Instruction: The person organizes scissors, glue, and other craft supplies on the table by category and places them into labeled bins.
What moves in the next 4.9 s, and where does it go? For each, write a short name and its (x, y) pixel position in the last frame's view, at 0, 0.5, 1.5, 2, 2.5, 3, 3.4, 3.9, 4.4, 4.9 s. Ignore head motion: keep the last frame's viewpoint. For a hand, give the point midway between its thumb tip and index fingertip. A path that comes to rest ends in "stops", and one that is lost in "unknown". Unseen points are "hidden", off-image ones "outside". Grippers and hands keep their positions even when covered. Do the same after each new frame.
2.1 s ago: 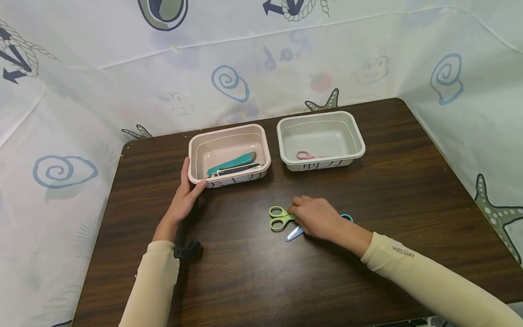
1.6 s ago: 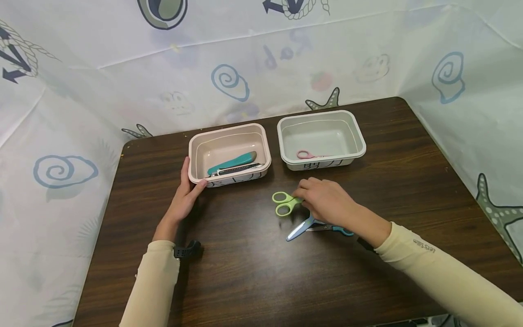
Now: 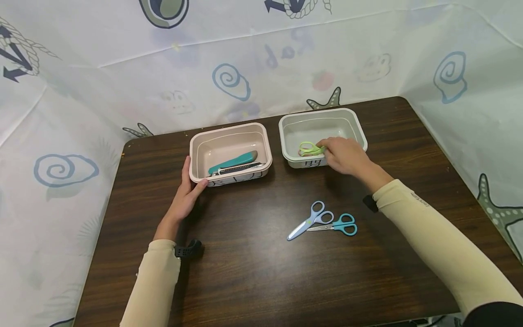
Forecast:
light blue scissors with blade cover: (311, 221) (311, 221) (311, 221) (311, 221) (311, 221) (308, 225) (306, 225) (306, 228) (302, 226) (305, 192)
right hand: (315, 147) (312, 145) (315, 149) (299, 194) (299, 220) (300, 221) (300, 222) (300, 223) (298, 219) (301, 186)

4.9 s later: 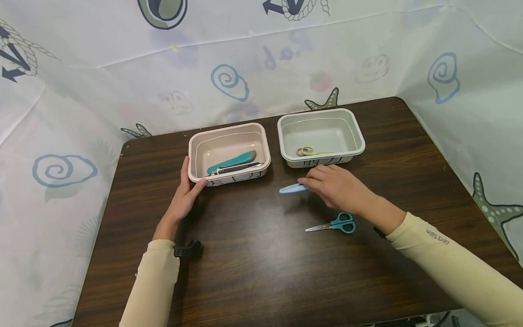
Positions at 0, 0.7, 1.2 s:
light blue scissors with blade cover: (303, 187) (314, 147) (315, 145)
right hand: (299, 185) (309, 148) (310, 145)

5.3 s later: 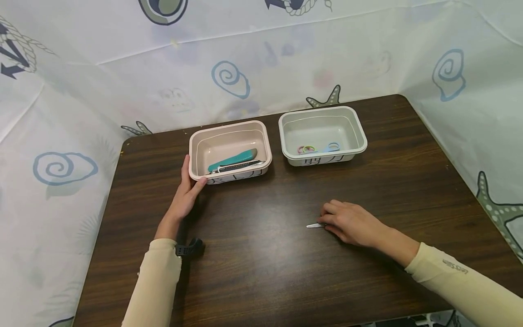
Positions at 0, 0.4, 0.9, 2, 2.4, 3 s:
teal-handled scissors: (323, 224) (322, 228) (317, 220) (322, 153) (322, 143) (321, 145)
right hand: (314, 225) (314, 228) (312, 220) (317, 155) (315, 144) (314, 144)

